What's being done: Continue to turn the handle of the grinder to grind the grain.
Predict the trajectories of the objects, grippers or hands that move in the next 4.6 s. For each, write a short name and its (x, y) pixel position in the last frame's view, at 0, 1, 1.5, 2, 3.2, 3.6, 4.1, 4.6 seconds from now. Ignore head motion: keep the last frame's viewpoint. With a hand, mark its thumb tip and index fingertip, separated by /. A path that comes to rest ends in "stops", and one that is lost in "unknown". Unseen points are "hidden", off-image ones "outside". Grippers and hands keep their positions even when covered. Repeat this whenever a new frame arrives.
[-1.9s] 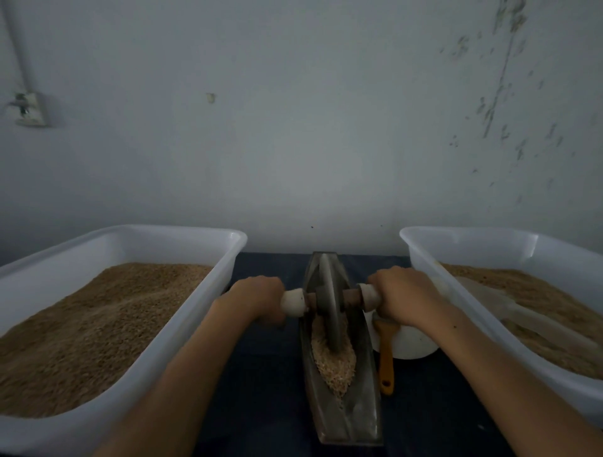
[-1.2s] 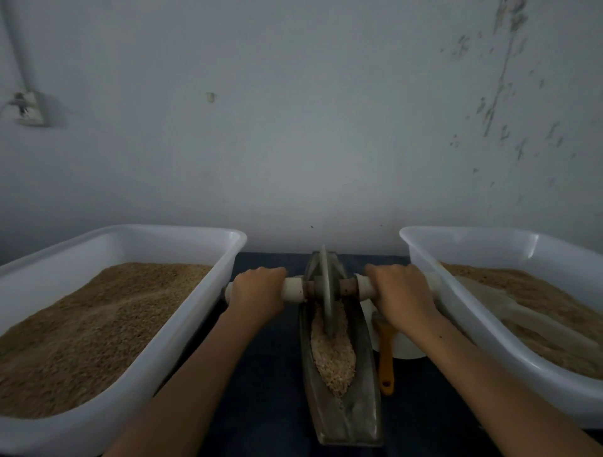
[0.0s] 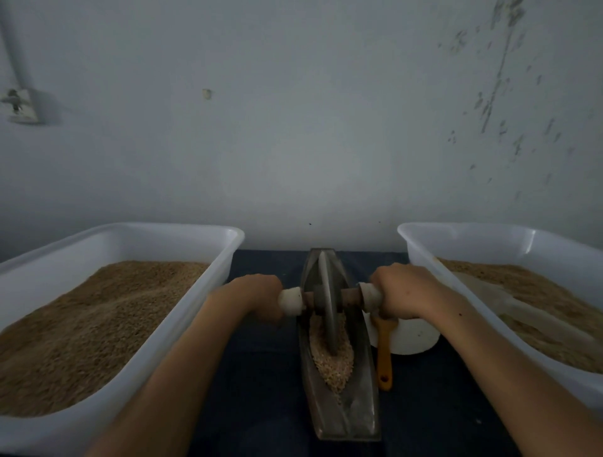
metal grinding wheel with white handles: (329, 298) (331, 300) (323, 284) (327, 300) (329, 292) (328, 295) (328, 290) (327, 297)
left hand: (279, 323)/(277, 304) (279, 321)/(275, 297) (280, 296)/(277, 284) (278, 322)/(276, 301) (281, 306)/(278, 290) (280, 315)/(278, 294) (281, 309)/(279, 292) (279, 318)/(275, 297)
right hand: (378, 308)/(377, 301) (377, 320)/(378, 310) (369, 283)/(367, 278) (379, 306)/(379, 300) (372, 294)/(372, 293) (375, 296)/(375, 295) (369, 293)/(369, 286) (375, 300)/(377, 297)

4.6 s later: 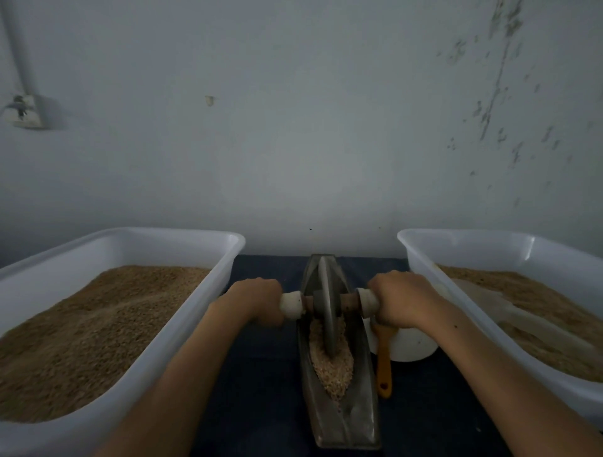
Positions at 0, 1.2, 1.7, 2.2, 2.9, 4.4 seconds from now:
left hand: (279, 324)/(275, 303) (279, 326)/(278, 308) (284, 297)/(283, 281) (281, 318)/(279, 298) (276, 333)/(274, 319) (282, 297)/(280, 285)
right hand: (375, 307)/(377, 303) (374, 307)/(373, 305) (369, 304)/(371, 298) (372, 305)/(371, 301) (376, 317)/(376, 313) (366, 295)/(366, 288)

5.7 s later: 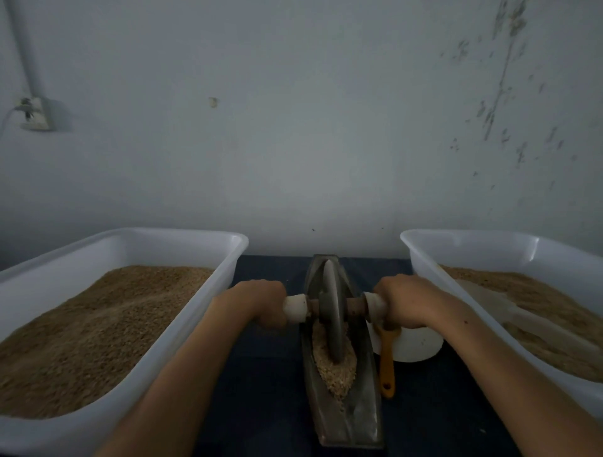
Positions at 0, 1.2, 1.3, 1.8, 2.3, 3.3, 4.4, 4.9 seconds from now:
metal grinding wheel with white handles: (333, 307) (331, 300) (332, 295) (331, 307) (327, 294) (330, 291) (333, 303) (332, 292)
left hand: (282, 329)/(279, 308) (283, 319)/(280, 300) (285, 303)/(282, 289) (282, 331)/(280, 312) (286, 313)/(282, 296) (287, 293)/(285, 280) (281, 319)/(279, 297) (281, 293)/(280, 278)
right hand: (381, 323)/(381, 313) (377, 305)/(373, 300) (373, 297)/(373, 293) (381, 314)/(380, 311) (373, 289)/(369, 287) (372, 294)/(372, 287) (380, 314)/(379, 307) (375, 298)/(375, 291)

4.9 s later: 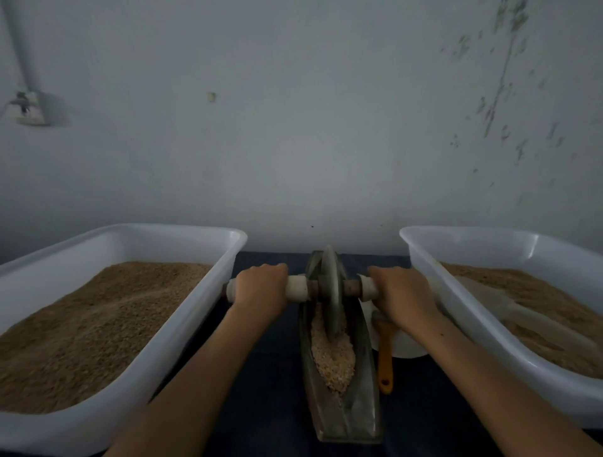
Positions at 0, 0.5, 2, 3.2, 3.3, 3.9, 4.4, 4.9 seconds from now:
metal grinding wheel with white handles: (331, 288) (329, 304) (333, 288) (328, 301) (328, 304) (332, 292) (328, 298) (332, 294)
left hand: (280, 290)/(278, 275) (278, 325)/(275, 307) (286, 284)/(285, 272) (278, 322)/(278, 300) (278, 325)/(278, 304) (285, 294)/(282, 280) (280, 315)/(277, 299) (284, 297)/(283, 281)
right hand: (374, 294)/(373, 287) (382, 319)/(383, 309) (371, 293)/(372, 288) (380, 306)/(383, 301) (382, 310)/(385, 306) (374, 298)/(375, 292) (377, 299)/(375, 298) (378, 310)/(377, 299)

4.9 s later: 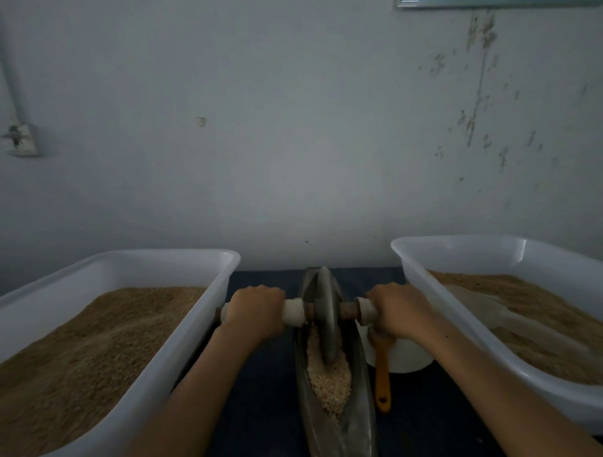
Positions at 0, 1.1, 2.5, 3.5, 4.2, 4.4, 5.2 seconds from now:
left hand: (279, 316)/(278, 300) (276, 342)/(275, 321) (282, 310)/(279, 299) (281, 312)/(279, 299) (282, 307)/(279, 294) (280, 307)/(276, 294) (280, 312)/(276, 302)
right hand: (373, 324)/(372, 313) (378, 333)/(375, 323) (362, 308)/(360, 300) (364, 307)/(364, 302) (368, 308)/(367, 304) (366, 311)/(364, 302) (365, 305)/(363, 301)

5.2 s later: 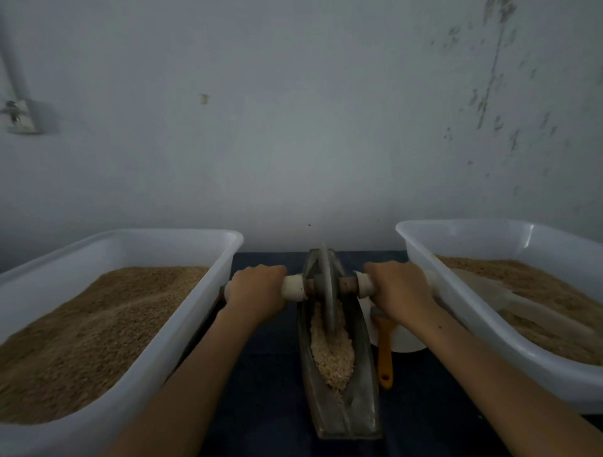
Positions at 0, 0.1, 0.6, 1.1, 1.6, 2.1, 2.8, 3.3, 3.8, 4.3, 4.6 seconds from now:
metal grinding wheel with white handles: (328, 286) (329, 286) (331, 304) (324, 287) (332, 302) (331, 293) (331, 298) (329, 293) (332, 304) (326, 287) (331, 301)
left hand: (283, 292)/(280, 281) (283, 288)/(281, 276) (279, 325)/(277, 310) (282, 300)/(281, 286) (282, 322)/(280, 302) (288, 298)/(287, 284) (288, 310)/(284, 293) (286, 302)/(284, 284) (283, 321)/(278, 312) (286, 293)/(284, 281) (285, 320)/(282, 301)
right hand: (369, 286)/(367, 282) (369, 287)/(369, 283) (383, 320)/(382, 309) (368, 288)/(364, 279) (379, 321)/(379, 309) (373, 301)/(369, 296) (373, 308)/(373, 303) (369, 300)/(367, 294) (376, 321)/(377, 311) (368, 286)/(365, 280) (379, 322)/(377, 310)

